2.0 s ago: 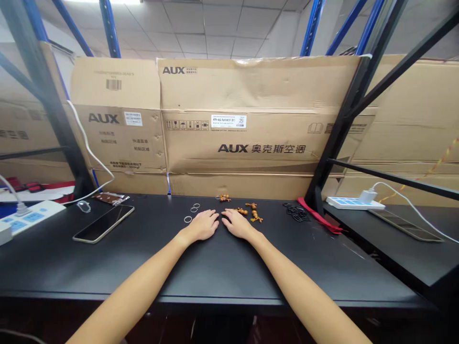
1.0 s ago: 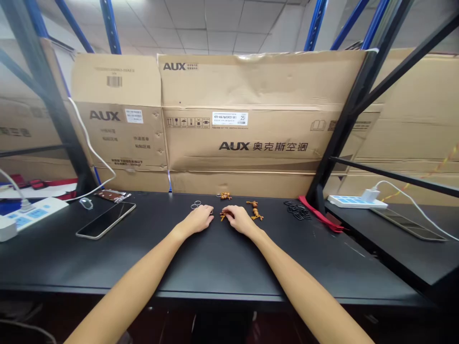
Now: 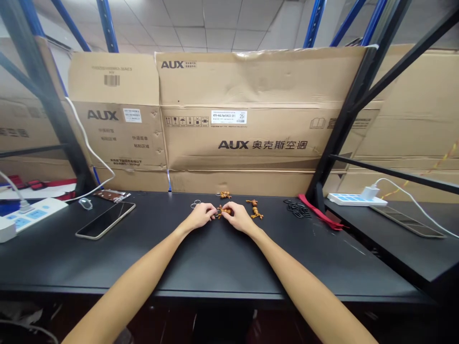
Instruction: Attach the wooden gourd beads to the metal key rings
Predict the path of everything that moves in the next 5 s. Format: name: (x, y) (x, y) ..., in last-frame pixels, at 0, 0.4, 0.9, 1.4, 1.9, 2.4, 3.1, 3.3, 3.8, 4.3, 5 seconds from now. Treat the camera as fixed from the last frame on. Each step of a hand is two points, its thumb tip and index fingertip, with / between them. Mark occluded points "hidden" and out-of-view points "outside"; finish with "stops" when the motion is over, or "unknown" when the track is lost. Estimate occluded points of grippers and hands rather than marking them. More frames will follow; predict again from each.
wooden gourd bead charm: (222, 212) (219, 211) (218, 211) (219, 211) (222, 214) (222, 213) (224, 212) (223, 212) (222, 211) (223, 198) (223, 198)
metal key ring: (216, 212) (215, 211) (216, 212) (216, 211) (217, 211) (217, 211) (218, 210) (218, 210) (218, 210) (217, 199) (217, 199)

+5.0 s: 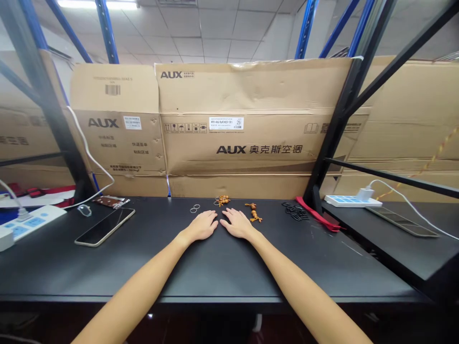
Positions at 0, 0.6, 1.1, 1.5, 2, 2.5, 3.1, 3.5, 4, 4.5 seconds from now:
wooden gourd bead charm: (256, 217) (240, 215) (226, 214) (224, 222) (224, 222) (223, 222) (220, 215) (219, 217) (220, 218) (219, 222)
metal key ring: (193, 210) (193, 210) (212, 216) (214, 218) stops
left hand: (217, 223)/(219, 216) (211, 217)/(199, 215) (210, 218)/(212, 220) stops
right hand: (221, 220)/(223, 212) (246, 214)/(249, 210) (225, 210)/(221, 208) (226, 214)/(225, 216) (227, 223)/(224, 222) (225, 223)/(223, 220) (221, 216)/(219, 213) (220, 219)/(218, 215) (220, 219)/(218, 216) (221, 221)/(218, 220)

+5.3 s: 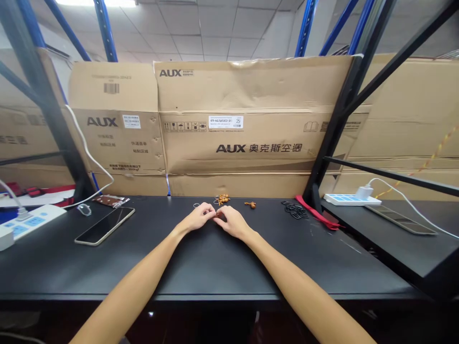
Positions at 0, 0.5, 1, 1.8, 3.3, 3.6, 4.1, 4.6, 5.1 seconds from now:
wooden gourd bead charm: (219, 216) (219, 218) (218, 218) (219, 217) (220, 203) stops
wooden gourd bead charm: (251, 204) (251, 204) (251, 204) (251, 204) (251, 204) (251, 204) (223, 216) (219, 219) (220, 219)
metal key ring: (215, 215) (216, 218) (216, 216) (216, 214) (214, 205) stops
metal key ring: (196, 204) (196, 204) (196, 204) (196, 204) (196, 204) (201, 209) (209, 216) (211, 217) (214, 223)
left hand: (215, 212)/(214, 217) (216, 218)/(214, 225) (216, 216)/(215, 226) (218, 214)/(216, 222) (216, 220)/(215, 213) (206, 212)/(202, 209) (206, 215)/(208, 217) (209, 215)/(210, 219) (212, 213)/(212, 217)
right hand: (216, 219)/(217, 218) (220, 220)/(218, 220) (220, 219)/(219, 220) (220, 218)/(220, 220) (222, 218)/(226, 209) (242, 209)/(246, 205) (226, 218)/(219, 213) (223, 219)/(219, 218) (222, 219)/(218, 217)

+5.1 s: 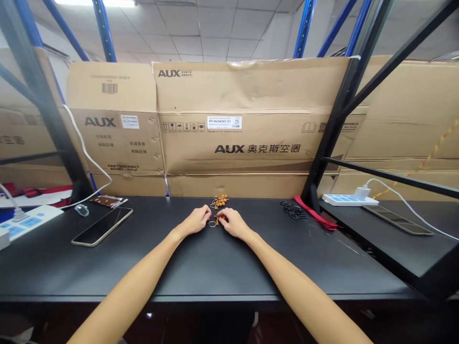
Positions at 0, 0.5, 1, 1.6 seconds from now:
metal key ring: (212, 224) (215, 220) (214, 215) (214, 213)

